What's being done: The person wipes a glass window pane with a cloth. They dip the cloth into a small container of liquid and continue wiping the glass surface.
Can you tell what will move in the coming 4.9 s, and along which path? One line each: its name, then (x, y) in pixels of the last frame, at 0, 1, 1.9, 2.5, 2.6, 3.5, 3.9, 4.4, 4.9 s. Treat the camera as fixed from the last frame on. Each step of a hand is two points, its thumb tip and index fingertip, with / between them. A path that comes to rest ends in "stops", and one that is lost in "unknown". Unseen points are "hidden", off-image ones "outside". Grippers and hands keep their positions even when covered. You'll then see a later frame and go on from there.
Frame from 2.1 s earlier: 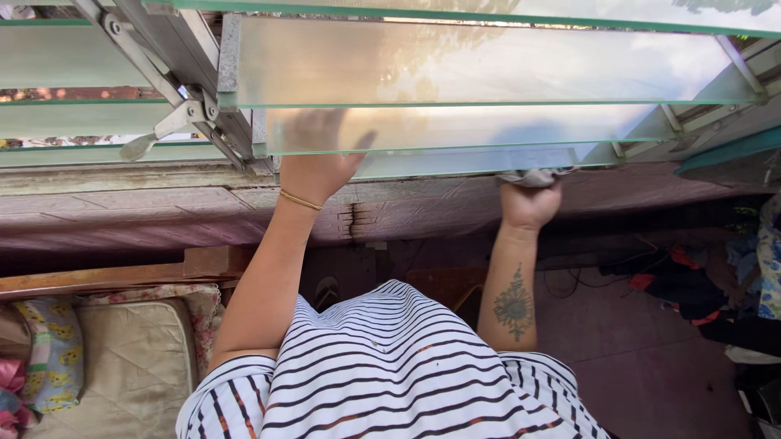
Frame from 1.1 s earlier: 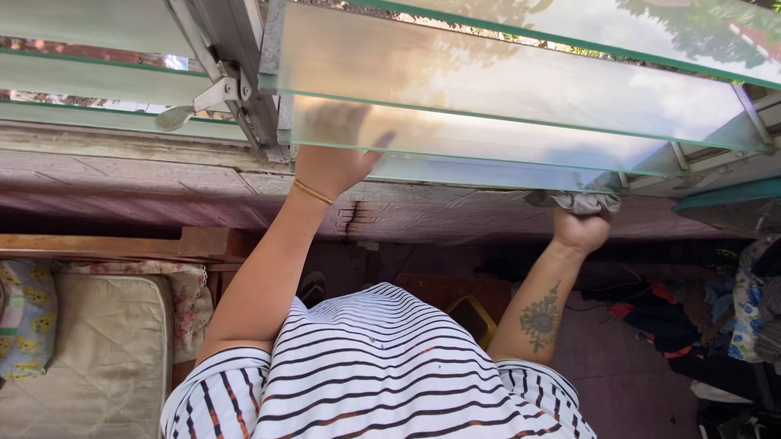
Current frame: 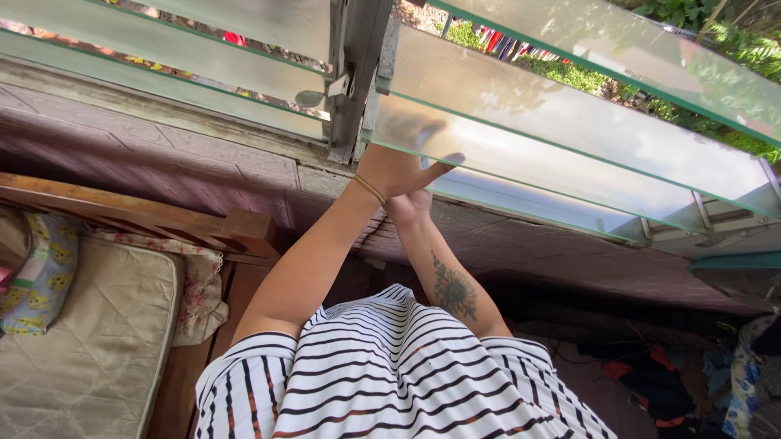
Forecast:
gray cloth: (409, 134) (538, 237) (635, 115) (701, 147) (746, 168) (570, 91) (780, 187) (740, 183) (714, 215)
left hand: (459, 164)/(437, 126) (456, 155)/(432, 121) (459, 160)/(437, 128) (510, 255)/(514, 221) (529, 273)/(538, 241) (520, 130)/(521, 74) (514, 128)/(508, 95) (611, 117)/(603, 83) (601, 129)/(588, 75)
right hand: (435, 151)/(405, 131) (575, 225)/(552, 200) (577, 112)/(576, 71) (658, 158)/(657, 142) (719, 168)/(718, 160) (513, 116)/(512, 66) (759, 185)/(765, 162) (717, 197)/(728, 175) (774, 237)/outside

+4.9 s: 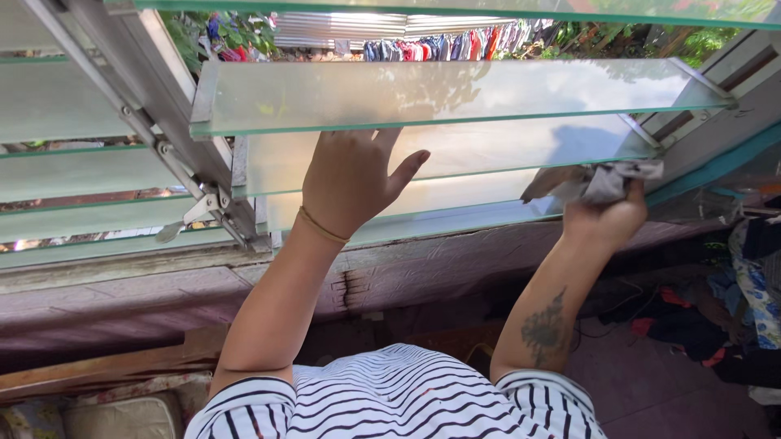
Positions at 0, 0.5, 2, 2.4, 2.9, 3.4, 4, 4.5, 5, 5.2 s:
gray cloth: (592, 168) (482, 161) (364, 134) (273, 159) (287, 161) (398, 190) (526, 234) (334, 167) (473, 160) (559, 148)
left hand: (425, 156)/(397, 117) (429, 155)/(402, 120) (425, 243)/(407, 230) (372, 264)/(347, 253) (323, 268)/(304, 253) (288, 253)/(284, 226) (284, 223)/(283, 221) (265, 236)/(273, 225) (260, 216)/(270, 211) (275, 212)/(283, 212)
right hand: (644, 168)/(637, 139) (525, 148)/(514, 130) (407, 164)/(388, 164) (336, 151)/(309, 151) (319, 148)/(295, 146) (435, 161)/(416, 157) (547, 255)/(549, 203) (276, 224)/(252, 182) (450, 175)/(437, 143) (530, 137)/(526, 118)

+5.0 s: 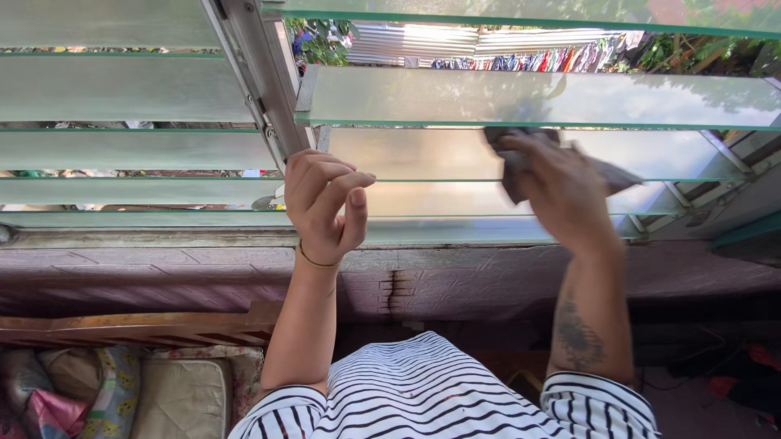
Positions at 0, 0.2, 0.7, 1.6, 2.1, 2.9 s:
gray cloth: (543, 159) (632, 155) (426, 150) (651, 147) (647, 199) (443, 76)
left hand: (362, 180)/(368, 179) (372, 180)/(376, 183) (372, 166)/(377, 127) (414, 167)/(407, 147) (396, 137)/(389, 115) (397, 137)/(395, 118)
right hand: (519, 171)/(508, 142) (601, 143)/(597, 126) (350, 191)/(334, 142) (639, 140)/(647, 130) (674, 199)/(666, 166) (426, 114)/(410, 87)

